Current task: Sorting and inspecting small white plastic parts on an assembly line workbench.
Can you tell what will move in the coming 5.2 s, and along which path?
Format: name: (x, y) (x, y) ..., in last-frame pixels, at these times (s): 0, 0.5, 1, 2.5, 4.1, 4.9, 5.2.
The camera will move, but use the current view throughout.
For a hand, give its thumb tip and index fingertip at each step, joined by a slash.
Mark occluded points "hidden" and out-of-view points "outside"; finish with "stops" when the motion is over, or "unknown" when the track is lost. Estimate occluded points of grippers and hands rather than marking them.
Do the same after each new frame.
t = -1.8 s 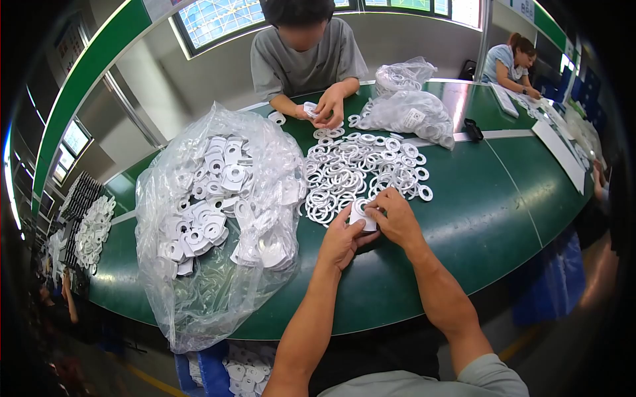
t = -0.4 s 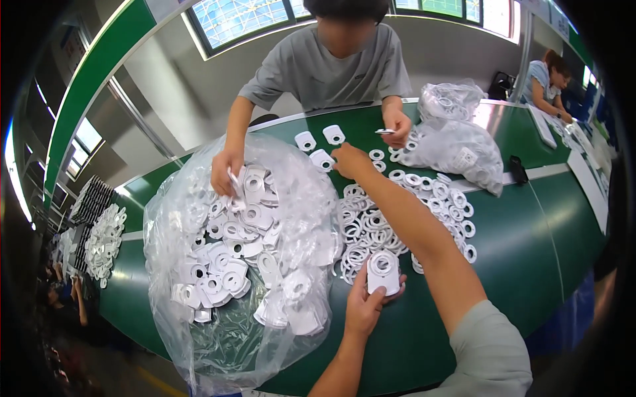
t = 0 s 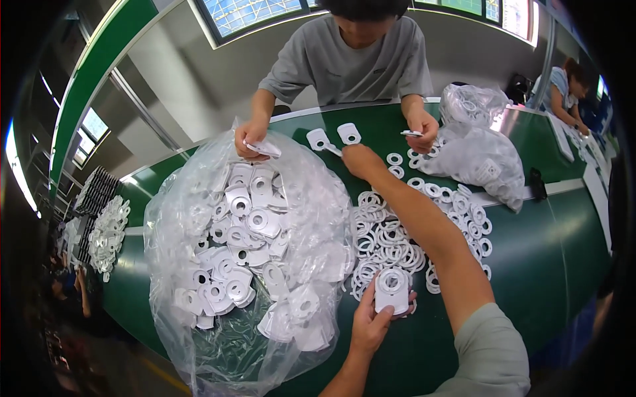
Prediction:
stack of white plastic plates with round hole: (392, 292) (398, 275) (404, 277) (406, 294) (423, 279) (414, 296) (410, 297)
white plastic plate with round hole: (334, 150) (308, 193) (261, 273) hidden hidden hidden hidden
white plastic plate with round hole: (349, 133) (349, 133) hidden hidden outside hidden hidden
left hand: (394, 306)/(382, 273) (398, 293)/(387, 260) (403, 287)/(394, 255) (405, 309)/(401, 280) (424, 291)/(420, 254) (413, 303)/(411, 267) (409, 313)/(407, 274)
right hand: (347, 158)/(347, 158) (374, 144)/(375, 156) (287, 274)/(290, 268) (359, 140)/(363, 136) outside (426, 320)/(427, 318) (470, 289)/(471, 291)

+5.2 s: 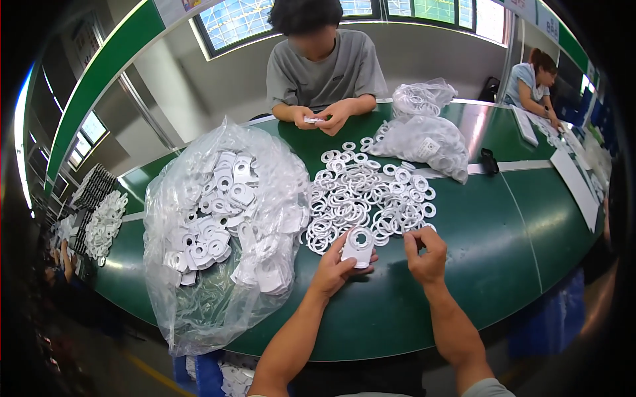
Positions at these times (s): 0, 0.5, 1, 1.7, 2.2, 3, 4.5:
left hand: (357, 260)/(355, 229) (361, 259)/(361, 230) (361, 259)/(361, 230) (355, 252)/(354, 229) (353, 252)/(352, 230) (356, 253)/(355, 229) (340, 233)/(356, 230)
right hand: (409, 235)/(411, 238) (418, 227)/(420, 231) (420, 224)/(422, 228) (431, 220)/(432, 221) (422, 225)/(428, 219) (427, 210)/(432, 205) (388, 219)/(386, 219)

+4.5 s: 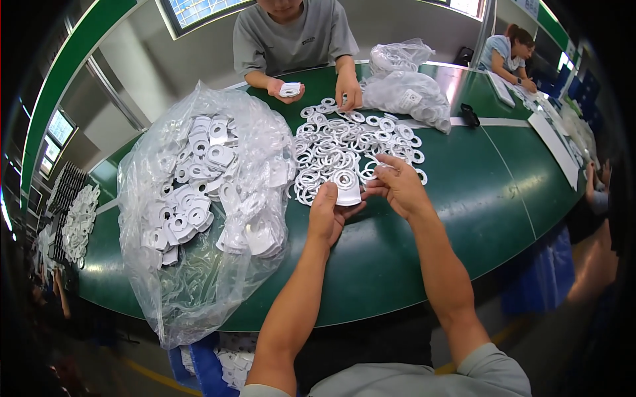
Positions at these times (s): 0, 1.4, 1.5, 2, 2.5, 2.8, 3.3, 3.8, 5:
flat white plastic ring: hidden (390, 168) (390, 169) (354, 183) (354, 184) (355, 183) (357, 185) hidden hidden
right hand: (379, 163)/(376, 165) (398, 161)/(392, 163) (398, 160)/(393, 163) (372, 176)/(369, 182) (370, 180)/(368, 185) (370, 180)/(370, 186) (369, 182)/(371, 189) (420, 157)/(416, 159) (398, 164)/(394, 167)

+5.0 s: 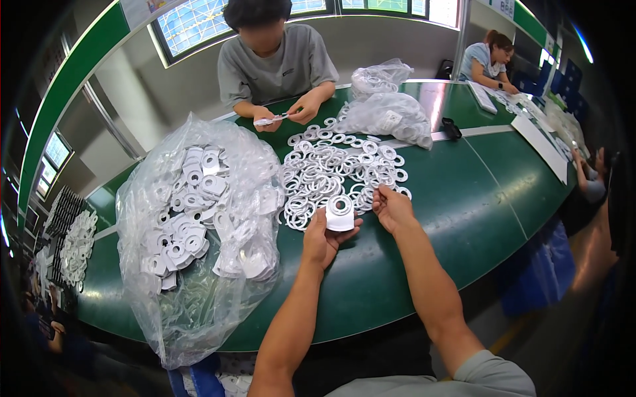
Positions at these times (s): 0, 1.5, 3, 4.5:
thin white plastic ring: (377, 195) (343, 204) (344, 205) (345, 210)
left hand: (316, 207)/(342, 205) (317, 207)/(342, 205) (322, 208)/(340, 205) (332, 213)/(341, 209)
right hand: (382, 184)/(378, 187) (356, 198)/(356, 206) (356, 204)/(360, 208) (354, 205)/(358, 209)

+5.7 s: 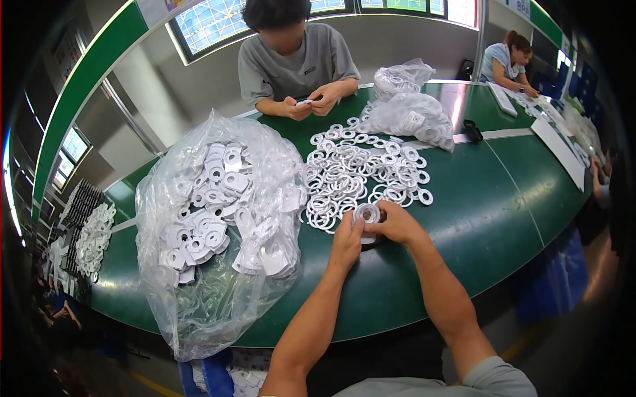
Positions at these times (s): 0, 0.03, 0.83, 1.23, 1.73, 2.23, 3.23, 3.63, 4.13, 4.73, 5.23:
thin white plastic ring: (368, 213) (368, 213) (365, 212) (365, 213) (363, 216) (359, 214) (364, 207) (365, 207) (376, 203) (364, 216) (366, 208)
left hand: (362, 217)/(364, 215) (361, 217)/(364, 214) (359, 219)/(361, 208) (360, 222)/(358, 203) (357, 225)/(353, 205) (354, 220)/(356, 207) (358, 217)/(358, 212) (358, 216)/(359, 213) (347, 213)/(359, 213) (340, 210)/(365, 213) (357, 216)/(361, 215)
right hand: (366, 226)/(373, 218) (366, 226)/(373, 218) (367, 226)/(370, 221) (366, 227)/(372, 219) (364, 229)/(369, 223) (367, 211)/(370, 211) (374, 205)/(375, 208) (373, 205)/(374, 210) (380, 198)/(380, 202) (373, 207)/(375, 209) (374, 206)/(376, 210)

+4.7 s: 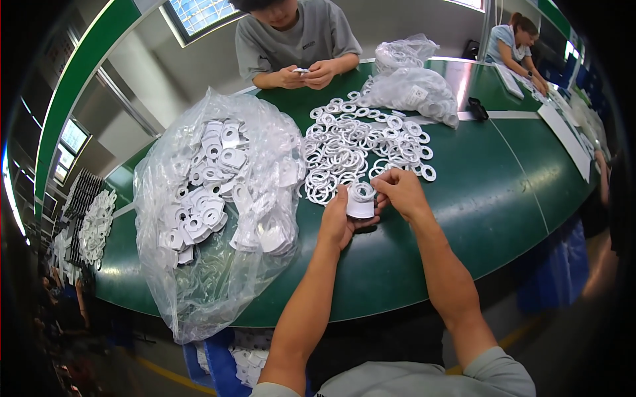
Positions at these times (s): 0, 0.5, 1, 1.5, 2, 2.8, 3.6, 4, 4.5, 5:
stack of white plastic plates with round hole: (360, 201) (358, 199) (358, 199) (359, 199) (360, 201) (359, 200) (350, 196) (353, 209) (346, 195) (348, 191)
thin white plastic ring: (364, 191) (366, 183) (366, 182) (369, 177) (363, 191) (361, 190) hidden hidden hidden hidden
left hand: (339, 184)/(365, 188) (356, 191)/(361, 190) unknown
right hand: (373, 181)/(375, 184) (374, 180)/(377, 185) (373, 181)/(376, 186) (377, 175)/(378, 181) (373, 183)/(375, 186) (367, 192)/(372, 188) (371, 185)/(364, 189) (371, 190)/(368, 196) (369, 194)/(366, 193) (366, 197)/(365, 186)

